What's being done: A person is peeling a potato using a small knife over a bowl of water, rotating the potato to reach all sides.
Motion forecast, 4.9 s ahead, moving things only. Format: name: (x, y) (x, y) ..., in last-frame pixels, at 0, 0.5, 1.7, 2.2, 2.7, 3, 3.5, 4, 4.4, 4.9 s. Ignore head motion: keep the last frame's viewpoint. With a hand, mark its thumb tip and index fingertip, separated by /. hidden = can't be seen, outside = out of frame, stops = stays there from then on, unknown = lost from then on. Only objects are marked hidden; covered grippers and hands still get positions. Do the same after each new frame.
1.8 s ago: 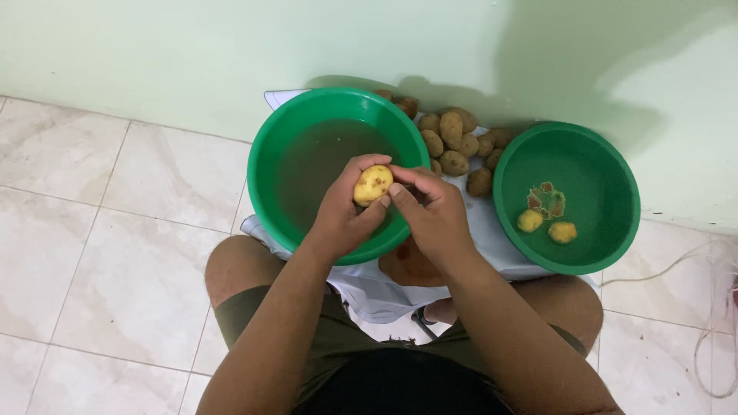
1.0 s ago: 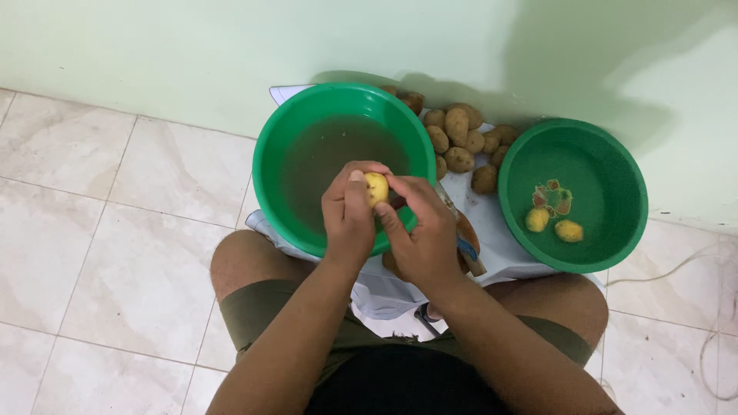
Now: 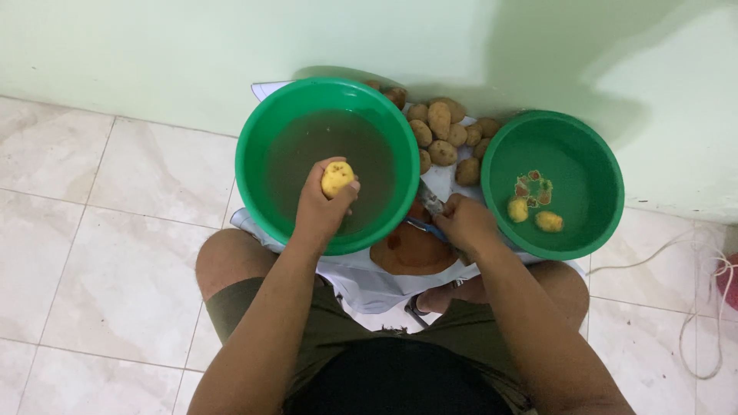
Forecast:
peeled yellow potato: (337, 179) (341, 180) (331, 207) (331, 206) (333, 207) (337, 210) (340, 206) (349, 211) (363, 218) (358, 213)
knife with wooden handle: (445, 219) (486, 179) (432, 259) (435, 259) (436, 261) (438, 264) (442, 260) (439, 265) (442, 269) (441, 261)
left hand: (357, 185)/(344, 161) (370, 191)/(354, 154) (336, 190)/(359, 181) (335, 190)/(358, 178) (340, 193)/(359, 179) (339, 201)/(363, 179) (342, 197)/(363, 174) (349, 200)/(375, 184) (361, 203)/(390, 193) (347, 201)/(380, 183)
right hand: (438, 215)/(449, 215) (482, 182)/(488, 173) (447, 261)/(443, 272) (448, 262)/(454, 280) (448, 265)/(452, 283) (449, 265)/(447, 277) (455, 268)/(468, 288) (447, 273)/(451, 294) (450, 275)/(461, 300) (450, 270)/(460, 298)

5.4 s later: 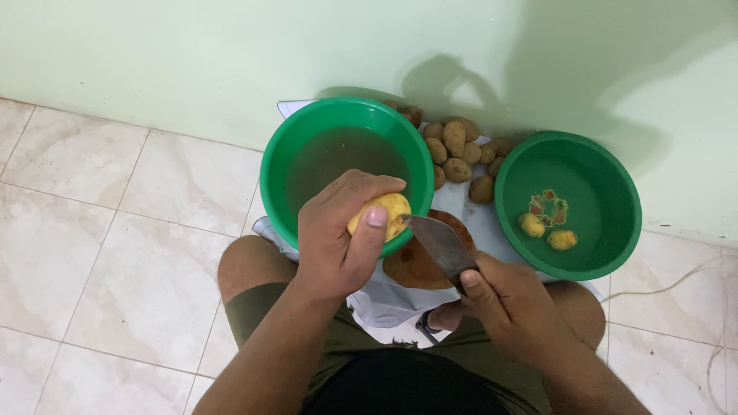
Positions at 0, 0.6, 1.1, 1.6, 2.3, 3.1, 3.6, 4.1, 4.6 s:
peeled yellow potato: (382, 217) (385, 218) (394, 200) (384, 186) (363, 196) (528, 216) (554, 217) (580, 218) (580, 218)
knife with wooden handle: (459, 267) (459, 268) (471, 260) (478, 226) (458, 236) (459, 244) stops
unpeeled brown potato: (482, 189) (482, 189) (482, 189) (482, 189) (482, 189) (482, 189) (482, 189) (479, 186) (468, 196)
left hand: (379, 207)/(400, 189) (381, 205)/(409, 194) (383, 204)/(401, 167) (410, 206)/(383, 158) (367, 184)/(371, 179) (406, 222)/(399, 200) (374, 221)/(365, 203) stops
right hand: (466, 276)/(473, 294) (466, 275)/(474, 295) (483, 268)/(477, 305) (490, 230)/(482, 265) (461, 239)/(460, 228) (526, 222)/(544, 210) (539, 190)/(545, 183) (469, 186)/(475, 173) (456, 206)/(473, 181)

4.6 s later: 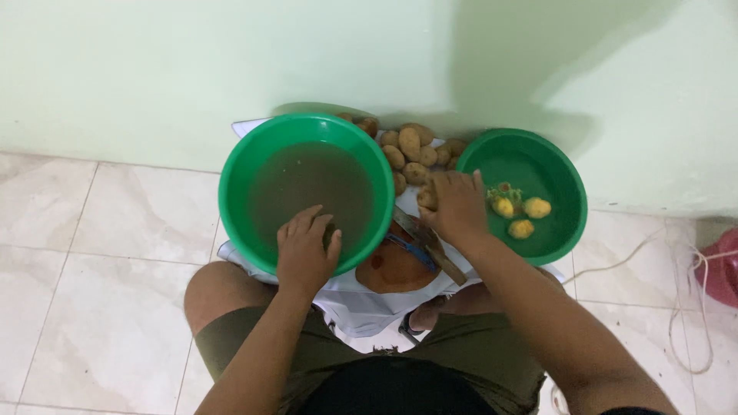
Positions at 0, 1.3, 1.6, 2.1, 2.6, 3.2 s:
unpeeled brown potato: (430, 197) (322, 204) (319, 212) (319, 212) (320, 212) (325, 221)
left hand: (338, 229)/(329, 218) (330, 203)/(321, 197) (314, 196)/(313, 205) (308, 202)/(309, 210) (306, 200)/(314, 198) (316, 211)/(312, 204)
right hand: (420, 208)/(433, 182) (330, 195)/(328, 195) (324, 201)/(324, 202) (327, 227)/(321, 210) (325, 206)/(320, 202) (327, 230)/(329, 212)

